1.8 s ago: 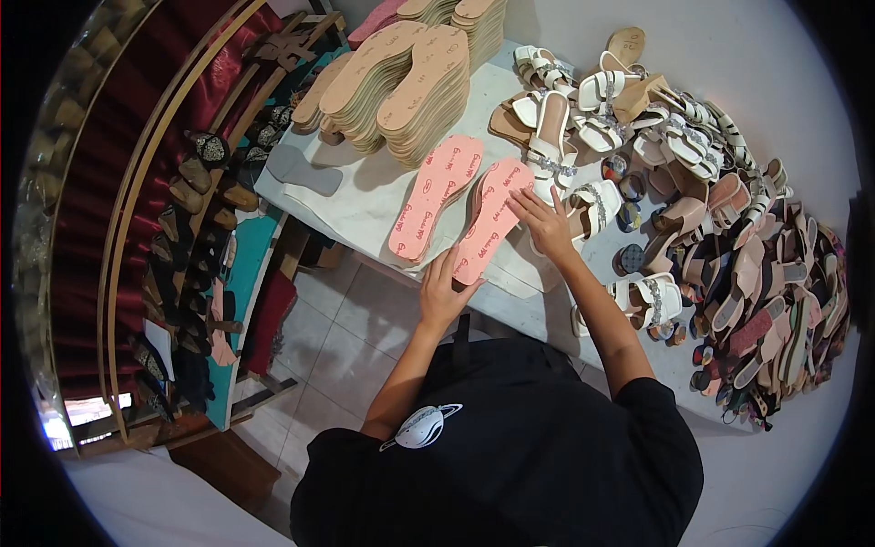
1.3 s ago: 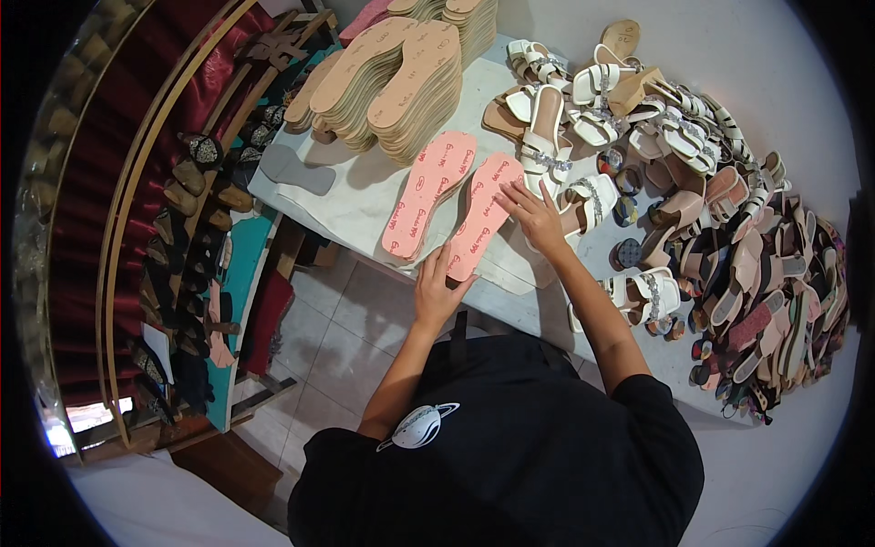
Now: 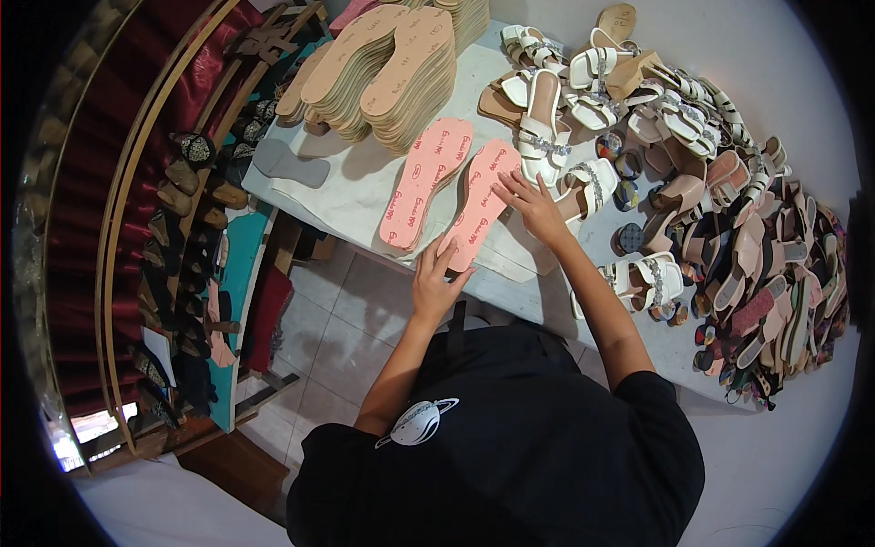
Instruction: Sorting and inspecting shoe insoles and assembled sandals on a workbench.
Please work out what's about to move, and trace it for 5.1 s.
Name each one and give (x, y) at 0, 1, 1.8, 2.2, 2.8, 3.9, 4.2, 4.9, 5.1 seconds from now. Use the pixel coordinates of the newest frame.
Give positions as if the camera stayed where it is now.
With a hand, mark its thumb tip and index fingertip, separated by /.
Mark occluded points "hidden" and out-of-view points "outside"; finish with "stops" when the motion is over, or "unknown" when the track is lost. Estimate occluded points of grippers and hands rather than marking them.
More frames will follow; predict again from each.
left hand: (472, 270)/(455, 241) (592, 246)/(600, 226) (742, 269)/(755, 258) (768, 233)/(781, 214) (750, 198)/(758, 189) (763, 221)/(775, 189) (757, 223)/(773, 200) (767, 216)/(781, 196) (774, 223)/(789, 196)
right hand: (524, 204)/(494, 188) (613, 253)/(620, 230) (750, 285)/(758, 271) (774, 243)/(779, 233) (753, 199)/(753, 191) (781, 223)/(778, 217) (769, 217)/(766, 219) (784, 236)/(781, 228) (794, 231)/(791, 222)

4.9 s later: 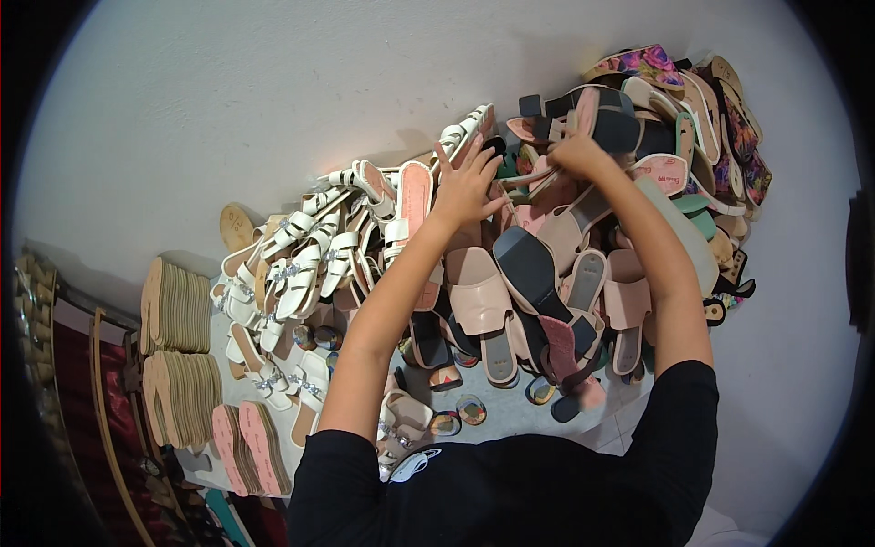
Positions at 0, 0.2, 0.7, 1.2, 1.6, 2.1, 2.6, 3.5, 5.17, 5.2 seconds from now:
pink printed insole: hidden hidden (513, 201) (473, 224) (467, 322) (467, 325) (456, 359) (299, 445) (229, 455) (230, 454)
beige slide sandal: (581, 126) (585, 125) (587, 147) stops
left hand: (503, 201)/(499, 159) (510, 204)/(497, 153) (490, 206)/(500, 189) (445, 261)/(440, 255) (455, 354)/(453, 347) (447, 357)/(451, 352) (437, 378)/(442, 368) (300, 464)/(303, 457) (260, 478)/(236, 475) (261, 478)/(236, 475)
right hand: (568, 169)/(557, 167) (563, 158)/(550, 156) (570, 201)/(541, 191) (547, 255)/(526, 211) (479, 286)/(475, 246) (471, 399)/(463, 357) (472, 399)/(461, 377) (356, 428)/(308, 426) (250, 433)/(232, 436) (250, 433)/(232, 436)

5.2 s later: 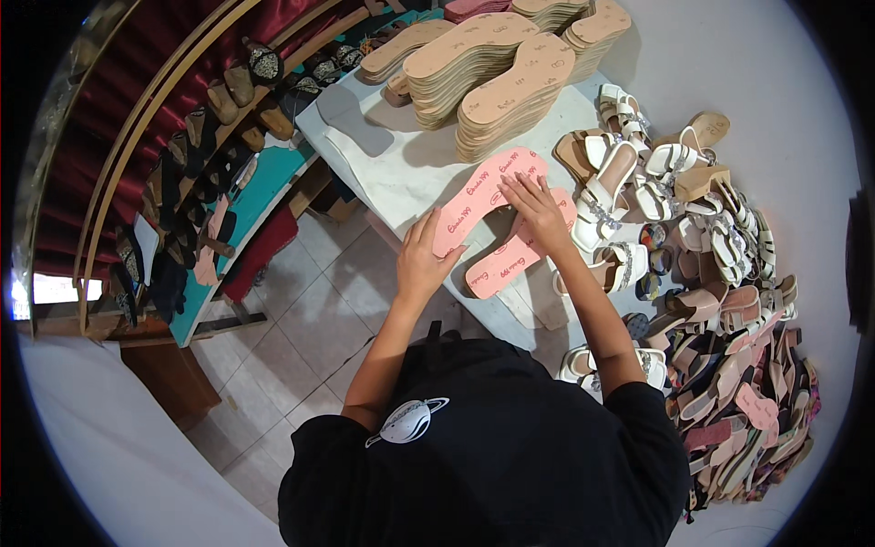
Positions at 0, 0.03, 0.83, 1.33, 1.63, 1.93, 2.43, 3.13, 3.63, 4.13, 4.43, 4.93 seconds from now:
pink printed insole: (757, 409) (757, 409) (757, 409) (757, 409) (757, 409) (757, 409) (757, 409) (757, 409) (757, 409) (758, 407) (740, 410) (702, 392)
left hand: (464, 248)/(437, 210) (465, 249)/(437, 210) (462, 250)/(439, 210) (461, 251)/(446, 212) (462, 252)/(448, 214) (471, 249)/(450, 210) (543, 274)/(549, 243) (675, 385)/(694, 372) (713, 406)/(735, 391) (729, 399)/(753, 384) (696, 404)/(723, 379) (655, 394)/(682, 366)

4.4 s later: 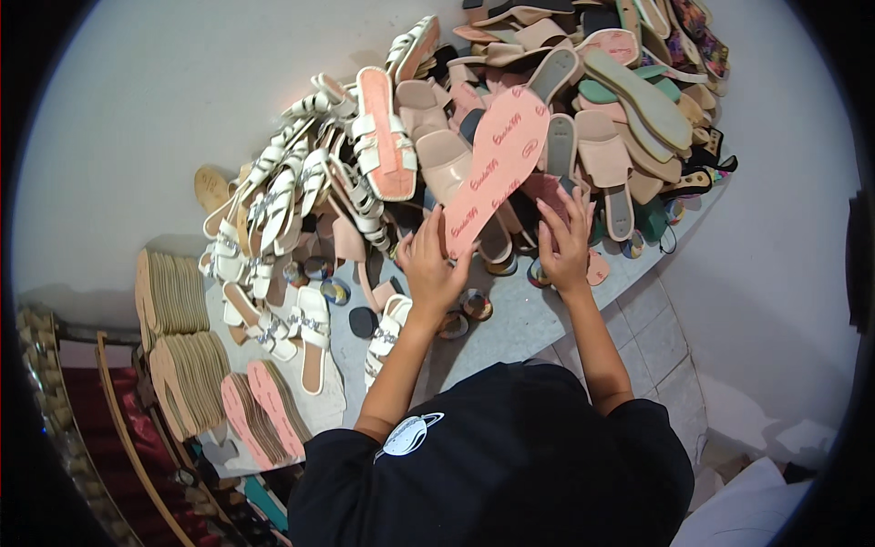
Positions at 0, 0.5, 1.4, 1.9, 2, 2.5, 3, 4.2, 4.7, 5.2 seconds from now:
pink printed insole: (494, 171) (450, 244) (450, 243) (453, 239) (454, 237) (444, 254) (330, 333) (274, 408) stops
left hand: (475, 248)/(435, 209) (451, 302)/(413, 270) (450, 299)/(391, 276) (449, 302)/(394, 281) (448, 305)/(393, 281) (441, 310)/(395, 284) (354, 380)/(311, 365) (316, 432)/(287, 435) (318, 431)/(289, 434) (306, 414)/(285, 408)
right hand: (544, 227)/(539, 204) (463, 221)/(465, 176) (465, 248)/(454, 210) (435, 311)/(424, 267) (440, 321)/(423, 291) (483, 281)/(466, 264) (382, 318)/(355, 318) (302, 382)/(287, 391) (304, 382)/(289, 390) (308, 379)/(286, 381)

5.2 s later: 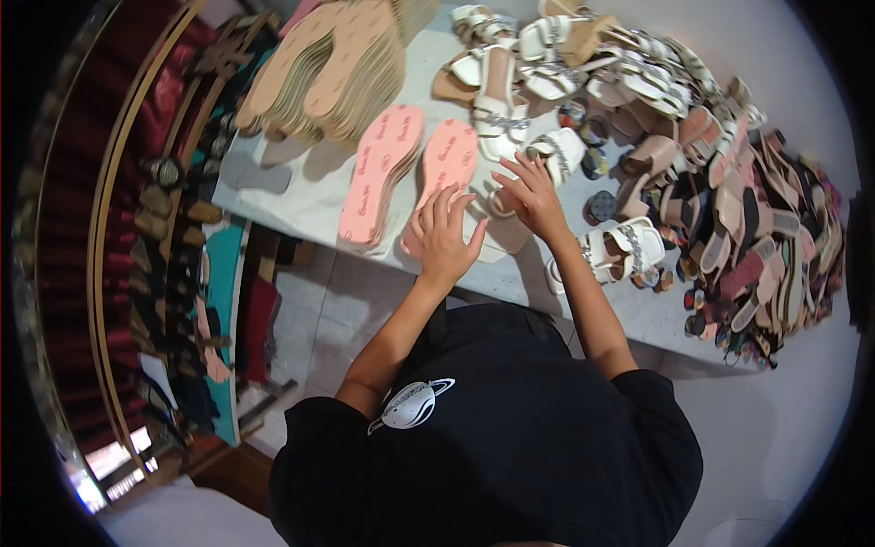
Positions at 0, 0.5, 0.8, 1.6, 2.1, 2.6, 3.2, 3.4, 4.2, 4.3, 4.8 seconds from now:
pink printed insole: hidden hidden hidden (739, 164) (796, 153) (750, 201) (696, 194) (674, 189) (497, 184) (478, 181) (388, 172)
left hand: (483, 224)/(470, 198) (660, 233)/(671, 213) (721, 239)/(735, 224) (735, 180)/(746, 162) (765, 151)/(764, 128) (735, 198)/(734, 191) (682, 193)/(679, 184) (654, 193)/(650, 176) (480, 203)/(475, 180) (460, 218)/(445, 181) (397, 240)/(354, 202)
right hand: (508, 195)/(494, 176) (671, 247)/(679, 228) (723, 264)/(733, 245) (733, 173)/(737, 165) (805, 164)/(817, 161) (752, 185)/(770, 163) (676, 276)/(680, 260) (679, 226)/(681, 212) (534, 176)/(521, 165) (514, 173)/(501, 163) (432, 161)/(413, 151)

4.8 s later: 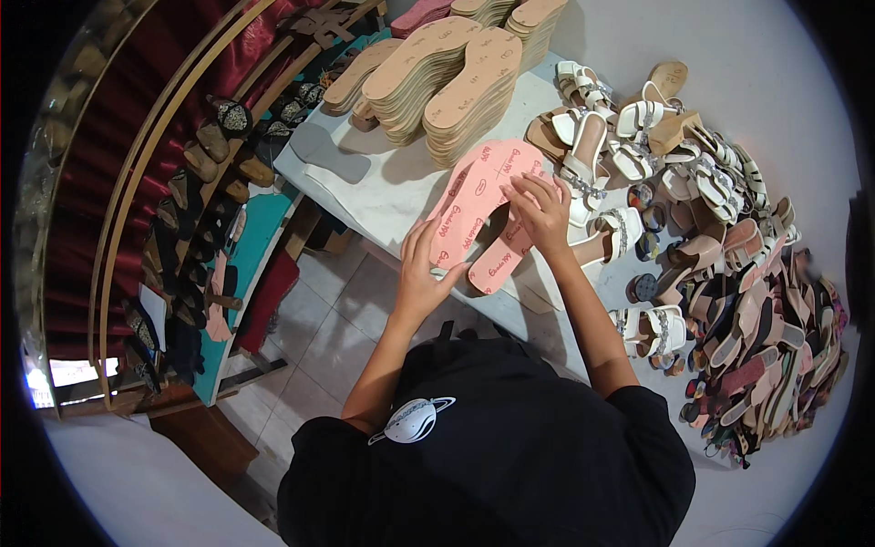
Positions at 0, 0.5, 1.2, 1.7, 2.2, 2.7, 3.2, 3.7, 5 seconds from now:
pink printed insole: hidden hidden hidden hidden hidden (772, 304) (772, 304) (745, 284) (783, 296)
left hand: (466, 267)/(439, 219) (453, 259)/(427, 217) (454, 257)/(432, 216) (468, 253)/(445, 214) (609, 279)/(623, 255) (717, 332)/(734, 318) (755, 326)/(769, 310) (763, 296)/(775, 283) (779, 291)/(777, 285)
right hand: (517, 203)/(505, 189) (506, 199)/(488, 183) (505, 202)/(489, 184) (519, 210)/(507, 188) (638, 284)/(648, 265) (714, 348)/(728, 334) (762, 335)/(770, 322) (750, 291)/(749, 288) (785, 297)/(806, 277)

